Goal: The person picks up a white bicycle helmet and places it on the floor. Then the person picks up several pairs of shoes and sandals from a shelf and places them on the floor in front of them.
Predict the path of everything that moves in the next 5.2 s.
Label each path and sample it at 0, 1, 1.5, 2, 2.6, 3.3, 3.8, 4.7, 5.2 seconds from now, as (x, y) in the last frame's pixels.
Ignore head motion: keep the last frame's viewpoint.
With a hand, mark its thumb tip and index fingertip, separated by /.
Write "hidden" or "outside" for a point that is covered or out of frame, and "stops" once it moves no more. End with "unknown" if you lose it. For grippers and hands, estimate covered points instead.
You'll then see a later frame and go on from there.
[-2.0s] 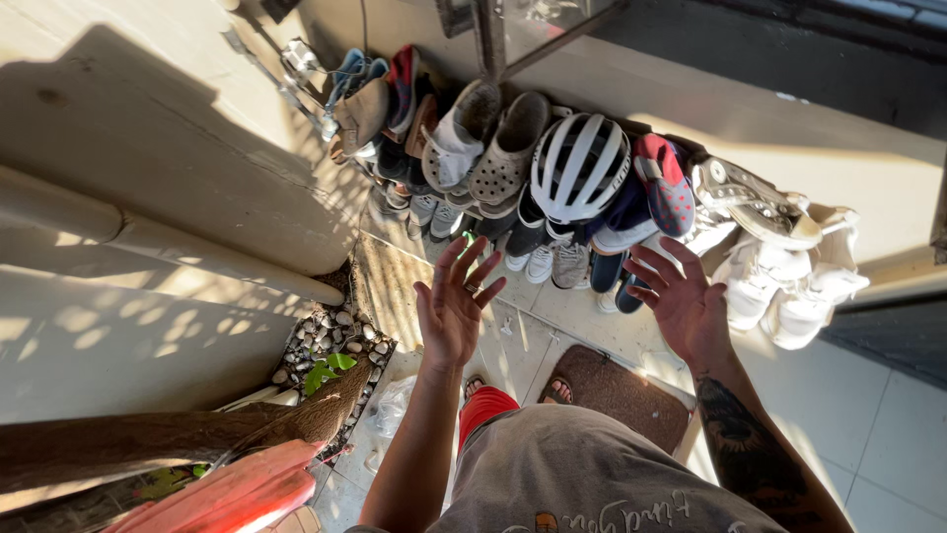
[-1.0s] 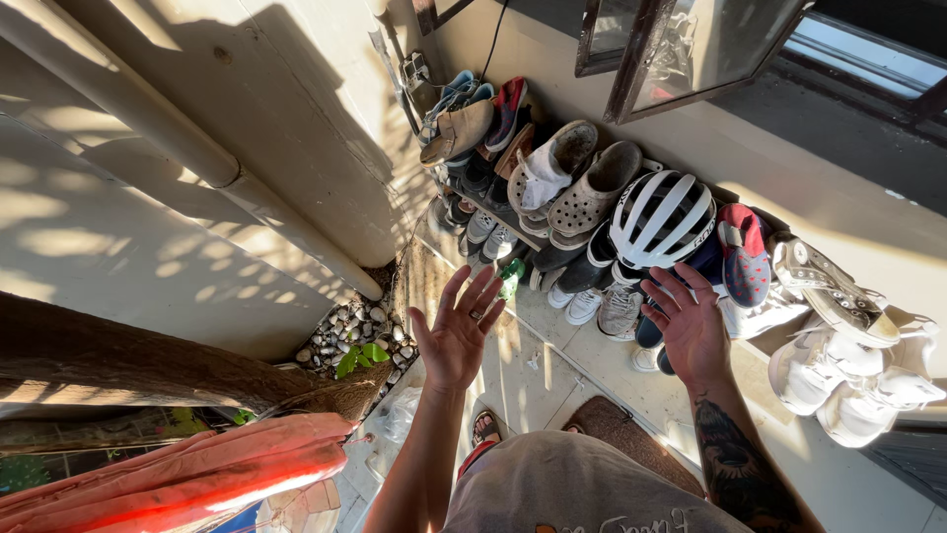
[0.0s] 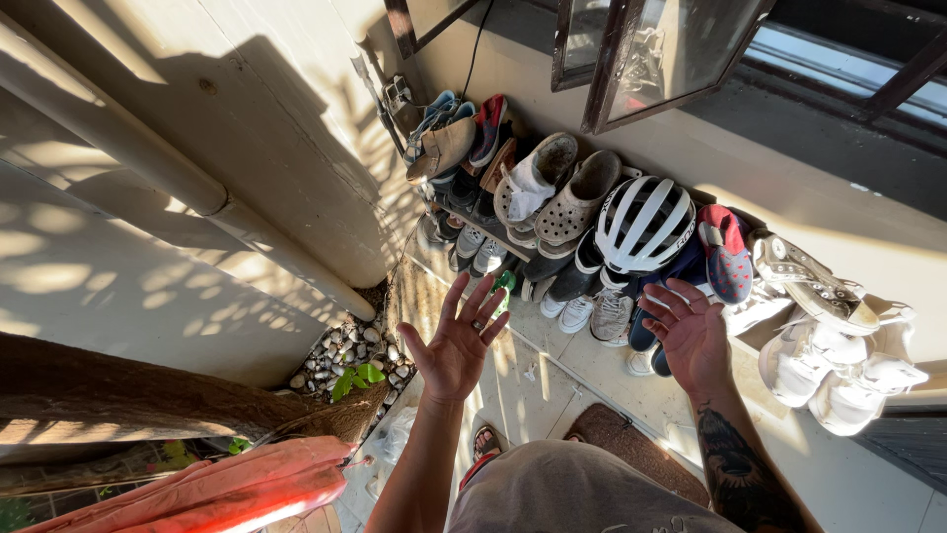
left hand: (398, 325)/(465, 275) (572, 316)/(591, 154) outside outside (810, 357)/(803, 62) (460, 349)/(486, 336) (463, 330)/(489, 318) (565, 355)/(543, 320) (588, 356)/(599, 321)
right hand: (722, 304)/(671, 285) (731, 289)/(674, 259) (712, 280)/(669, 265) (707, 303)/(652, 276) (701, 301)/(657, 269) (702, 323)/(661, 310) (670, 326)/(654, 314) (633, 331)/(629, 315) (528, 368)/(535, 354)

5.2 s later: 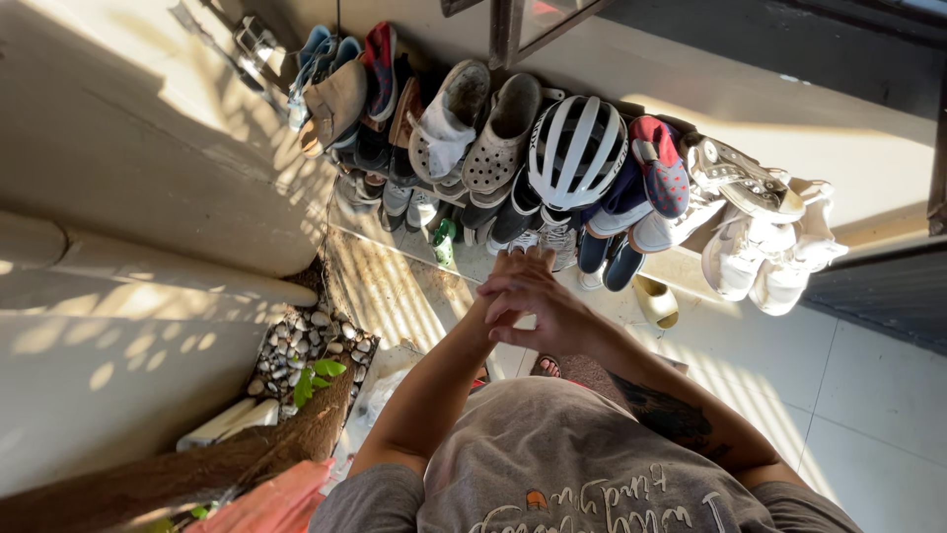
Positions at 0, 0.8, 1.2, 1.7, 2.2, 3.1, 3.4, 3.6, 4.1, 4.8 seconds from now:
white bicycle helmet: (577, 151) (577, 151) (577, 151) (577, 151) (671, 18) outside outside outside outside (558, 182)
left hand: (548, 290)/(548, 252) (551, 318)/(562, 287) (558, 270)/(559, 232) (545, 195)/(529, 170) (550, 171)/(524, 151) (558, 164)/(523, 147) (559, 167)/(521, 144) (555, 172)/(518, 143) (555, 186)/(511, 152) (517, 266)/(470, 226)
right hand: (491, 337)/(494, 320) (476, 336)/(483, 316) (556, 253)/(564, 228) (613, 203)/(623, 190) (612, 181)/(627, 165) (607, 171)/(629, 139) (609, 174)/(634, 132) (610, 174)/(633, 131) (610, 180)/(630, 132) (567, 255)/(594, 198)

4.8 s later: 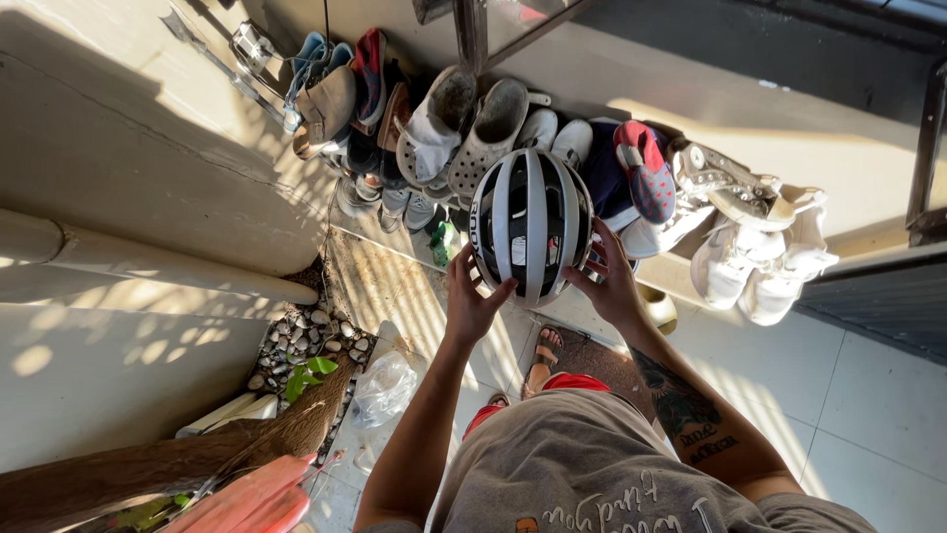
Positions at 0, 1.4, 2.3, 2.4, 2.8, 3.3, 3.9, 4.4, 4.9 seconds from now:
white bicycle helmet: (530, 225) (523, 362) (521, 363) (519, 362) (484, 367) (411, 391) (386, 395) (378, 408) (374, 405)
left hand: (515, 283)/(471, 241) (507, 446)/(454, 389) (530, 458)/(463, 421) (528, 459)/(463, 424) (502, 460)/(433, 443) (421, 473)/(365, 472) (381, 445)/(344, 456) (376, 437)/(349, 457) (375, 430)/(350, 450)
right hand: (565, 275)/(595, 220) (539, 441)/(591, 377) (561, 443)/(588, 373) (560, 441)/(586, 373) (528, 437)/(537, 366) (443, 446)/(438, 380) (392, 420)/(389, 373) (379, 418)/(378, 385) (373, 411)/(369, 385)

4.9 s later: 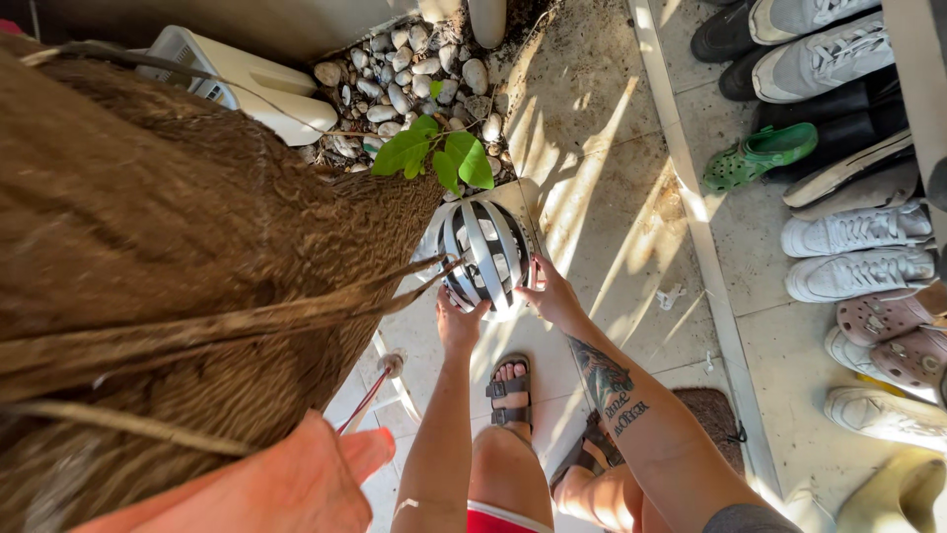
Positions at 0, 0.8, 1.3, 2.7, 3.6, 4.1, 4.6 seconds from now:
white bicycle helmet: (485, 256) (466, 260) (481, 262) stops
left hand: (488, 304)/(439, 286) (481, 299)/(438, 290) (559, 371)/(541, 339) outside outside outside unknown
right hand: (516, 290)/(537, 255) (504, 299)/(527, 259) (602, 358)/(629, 316) outside outside unknown

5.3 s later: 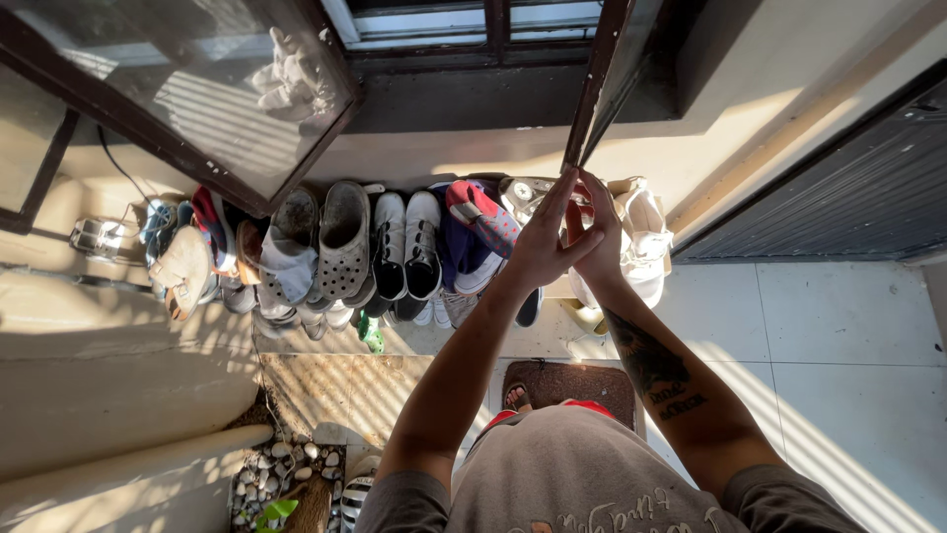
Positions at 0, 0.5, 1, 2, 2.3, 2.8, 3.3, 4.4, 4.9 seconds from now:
dark-framed glass window pane: (614, 74) (592, 57) (592, 57) (592, 57) (592, 57) (592, 57) (580, 37) (561, 40) (561, 40)
dark-framed glass window pane: (222, 89) (222, 89) (222, 89) (222, 89) (213, 135) (271, 133) (368, 90) (421, 42) (421, 42)
left hand: (601, 233)/(571, 165) (527, 235)/(487, 202) (489, 295)/(451, 277) (334, 215)/(282, 207) (323, 215)/(288, 208) (330, 219)/(338, 218) (435, 174)/(429, 171) (474, 183)/(451, 169) (409, 226)/(381, 216)
right hand: (568, 208)/(580, 169) (530, 214)/(540, 167) (528, 261)/(529, 223) (444, 252)/(454, 207) (445, 254)/(455, 206) (445, 251)/(454, 204) (499, 192)/(524, 147) (496, 177)/(511, 123) (463, 207)/(462, 164)

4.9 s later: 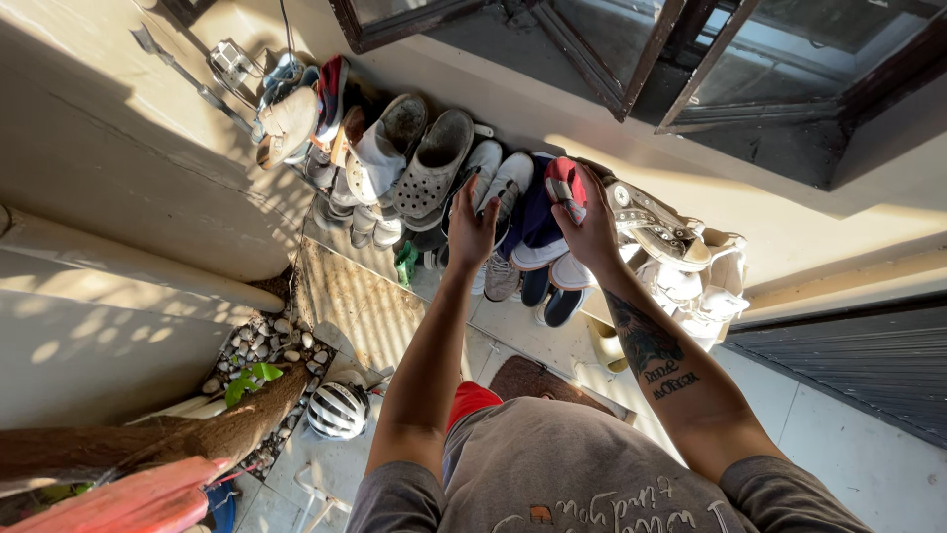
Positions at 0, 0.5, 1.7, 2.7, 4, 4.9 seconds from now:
dark-framed glass window pane: (792, 59) (792, 59) (792, 59) (792, 59) (747, 121) (724, 188)
dark-framed glass window pane: (610, 44) (610, 44) (610, 44) (610, 44) (572, 80) (556, 136)
left hand: (495, 197)/(473, 174) (396, 137)/(371, 117) (235, 39)/(177, 27) (298, 62)/(249, 50) (572, 195)/(580, 140) (554, 305)/(554, 255)
right hand: (555, 206)/(578, 164) (487, 155)/(506, 115) (354, 114)/(370, 58) (399, 123)/(421, 71) (602, 197)/(647, 150) (606, 309)/(653, 267)

